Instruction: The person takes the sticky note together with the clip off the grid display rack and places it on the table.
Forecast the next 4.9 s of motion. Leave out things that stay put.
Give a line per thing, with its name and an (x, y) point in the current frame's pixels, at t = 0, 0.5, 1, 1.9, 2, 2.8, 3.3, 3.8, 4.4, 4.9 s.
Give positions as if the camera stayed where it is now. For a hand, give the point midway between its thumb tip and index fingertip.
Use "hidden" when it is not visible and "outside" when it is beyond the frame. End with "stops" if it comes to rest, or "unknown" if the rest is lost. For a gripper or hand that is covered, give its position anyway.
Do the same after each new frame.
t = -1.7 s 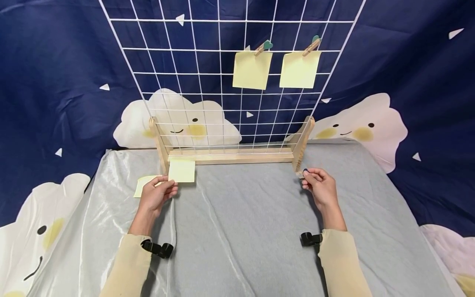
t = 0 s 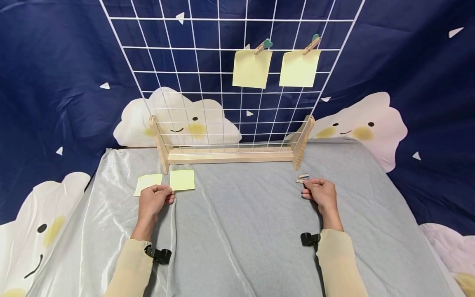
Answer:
left hand: (177, 189) (175, 188) (175, 186) (191, 174) (193, 172) (203, 159) (208, 154) (211, 146) (216, 139) (220, 133)
right hand: (312, 181) (316, 177) (316, 166) (307, 142) (306, 140) (301, 122) (299, 112) (299, 104) (297, 99) (296, 90)

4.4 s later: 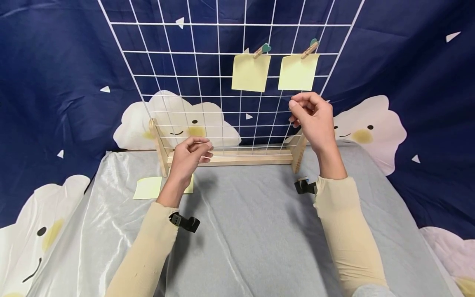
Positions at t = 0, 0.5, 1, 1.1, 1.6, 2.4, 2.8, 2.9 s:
left hand: (215, 142) (220, 136) (223, 128) (224, 125) (229, 115) (235, 103) (237, 100) (237, 98)
right hand: (296, 102) (295, 94) (293, 83) (292, 81) (287, 69) (281, 55) (277, 52) (276, 51)

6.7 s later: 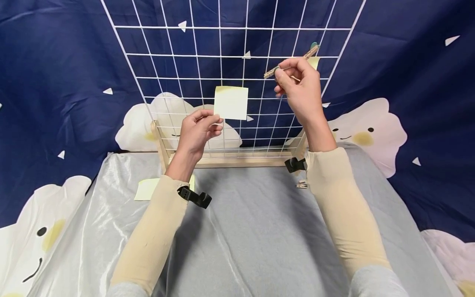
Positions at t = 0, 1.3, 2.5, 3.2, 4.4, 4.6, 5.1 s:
yellow sticky note: (231, 102) (223, 120) (220, 137) (218, 145) (215, 164) (215, 167) (214, 171)
wooden clip with green heart: (272, 73) (285, 96) (288, 123) (293, 139) (298, 158) (299, 159) (300, 166)
left hand: (223, 116) (216, 132) (214, 148) (213, 157) (210, 174) (211, 177) (210, 181)
right hand: (282, 70) (296, 93) (299, 121) (303, 137) (307, 155) (307, 158) (310, 164)

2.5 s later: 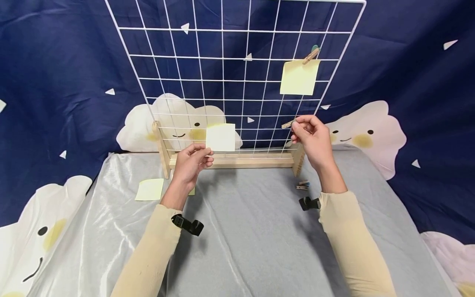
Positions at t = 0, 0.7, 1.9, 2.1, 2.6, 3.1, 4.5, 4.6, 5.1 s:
yellow sticky note: (220, 138) (219, 145) (215, 164) (215, 167) (214, 172) (211, 177) (211, 183) (211, 183) (215, 186)
wooden clip with green heart: (288, 125) (293, 140) (298, 159) (299, 161) (299, 167) (298, 174) (300, 189) stops
left hand: (215, 148) (213, 157) (211, 175) (211, 177) (210, 182) (208, 186) (205, 189) (205, 190) (208, 187)
right hand: (299, 123) (303, 139) (307, 157) (307, 159) (310, 165) (309, 172) (311, 183) (312, 183) (317, 177)

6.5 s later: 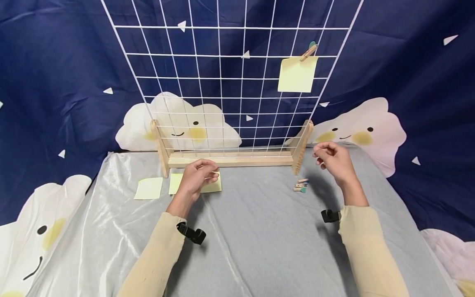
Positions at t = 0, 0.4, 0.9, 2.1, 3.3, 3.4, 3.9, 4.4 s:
left hand: (222, 166) (228, 161) (233, 155) (249, 139) (265, 120) (266, 119) (272, 112) (275, 101)
right hand: (320, 148) (324, 137) (328, 122) (328, 96) (329, 68) (328, 66) (329, 56) (325, 51)

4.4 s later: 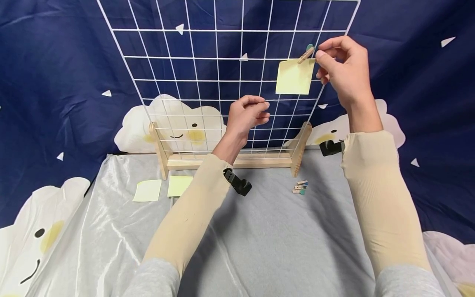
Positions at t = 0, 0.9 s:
left hand: (273, 103) (286, 92)

